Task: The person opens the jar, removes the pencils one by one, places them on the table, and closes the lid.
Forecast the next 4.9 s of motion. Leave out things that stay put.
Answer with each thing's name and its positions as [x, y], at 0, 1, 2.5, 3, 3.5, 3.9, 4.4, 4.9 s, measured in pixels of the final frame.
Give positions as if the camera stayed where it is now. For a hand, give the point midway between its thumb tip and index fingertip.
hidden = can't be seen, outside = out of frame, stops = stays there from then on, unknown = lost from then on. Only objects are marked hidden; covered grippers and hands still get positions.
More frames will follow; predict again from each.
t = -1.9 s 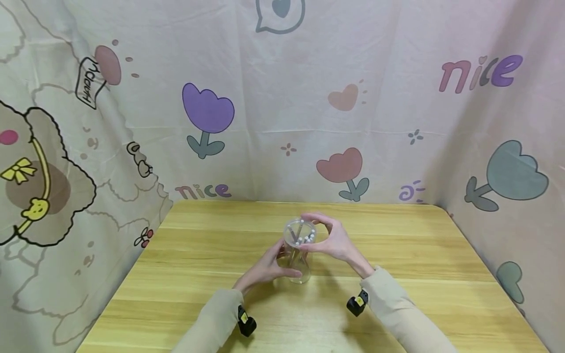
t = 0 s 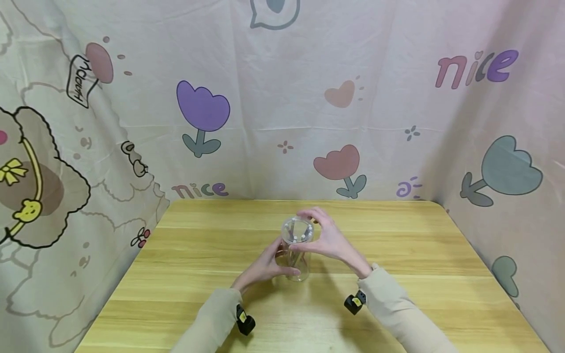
clear round plastic lid: [298, 229] [298, 230] [302, 224] [321, 219] [332, 238] [330, 256] [327, 276] [327, 283]
right hand: [289, 232] [292, 230] [299, 225] [315, 220] [325, 240] [325, 259] [323, 277] [322, 285]

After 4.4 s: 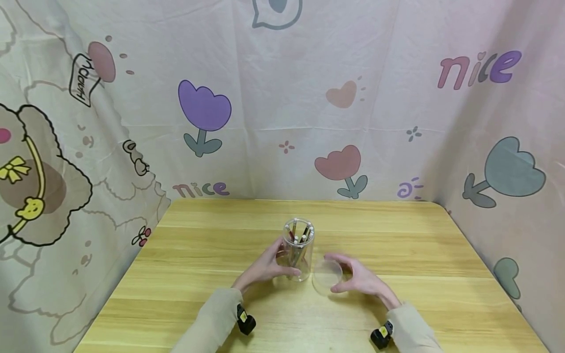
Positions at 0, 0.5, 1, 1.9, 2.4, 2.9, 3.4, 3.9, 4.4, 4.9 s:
right hand: [324, 277] [323, 286] [322, 288] [320, 285] [325, 269] [329, 244] [319, 229] [308, 229] stops

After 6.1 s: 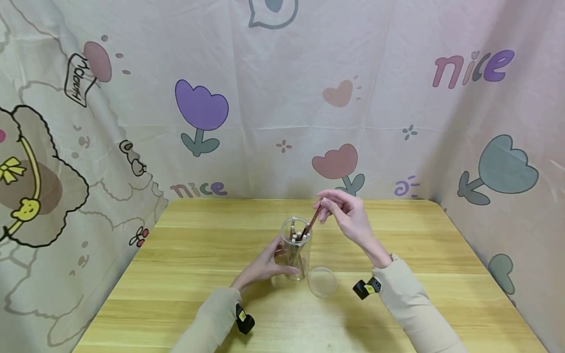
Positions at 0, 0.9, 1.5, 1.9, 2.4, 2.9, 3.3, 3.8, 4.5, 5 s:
red pencil: [307, 230] [322, 213] [335, 206] [341, 205] [353, 210] [354, 233] [354, 243] [350, 251] [346, 257] [346, 259]
right hand: [315, 200] [337, 189] [361, 183] [370, 183] [378, 183] [363, 198] [352, 208] [343, 219] [341, 228] [337, 232]

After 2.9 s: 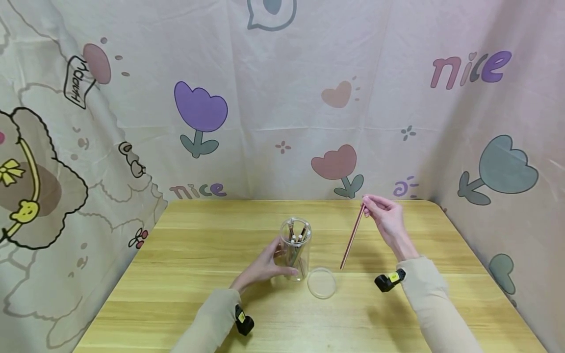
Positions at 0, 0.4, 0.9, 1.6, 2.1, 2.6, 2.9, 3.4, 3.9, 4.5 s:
red pencil: [353, 233] [353, 243] [349, 251] [346, 258] stops
right hand: [362, 199] [351, 209] [343, 219] [340, 229] [337, 233] stops

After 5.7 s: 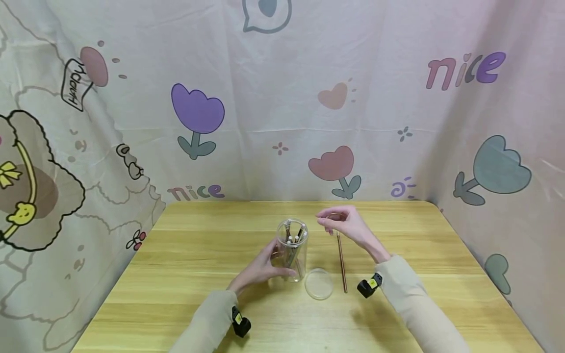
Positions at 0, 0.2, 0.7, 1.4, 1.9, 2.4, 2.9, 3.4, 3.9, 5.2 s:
black pencil: [295, 244] [295, 244] [295, 244] [294, 244] [295, 244] [296, 238] [299, 234] [300, 229] [310, 217] [338, 204]
right hand: [314, 221] [308, 223] [300, 226] [296, 228] [296, 226] [298, 218] [302, 209] [304, 208] [319, 203] [359, 189]

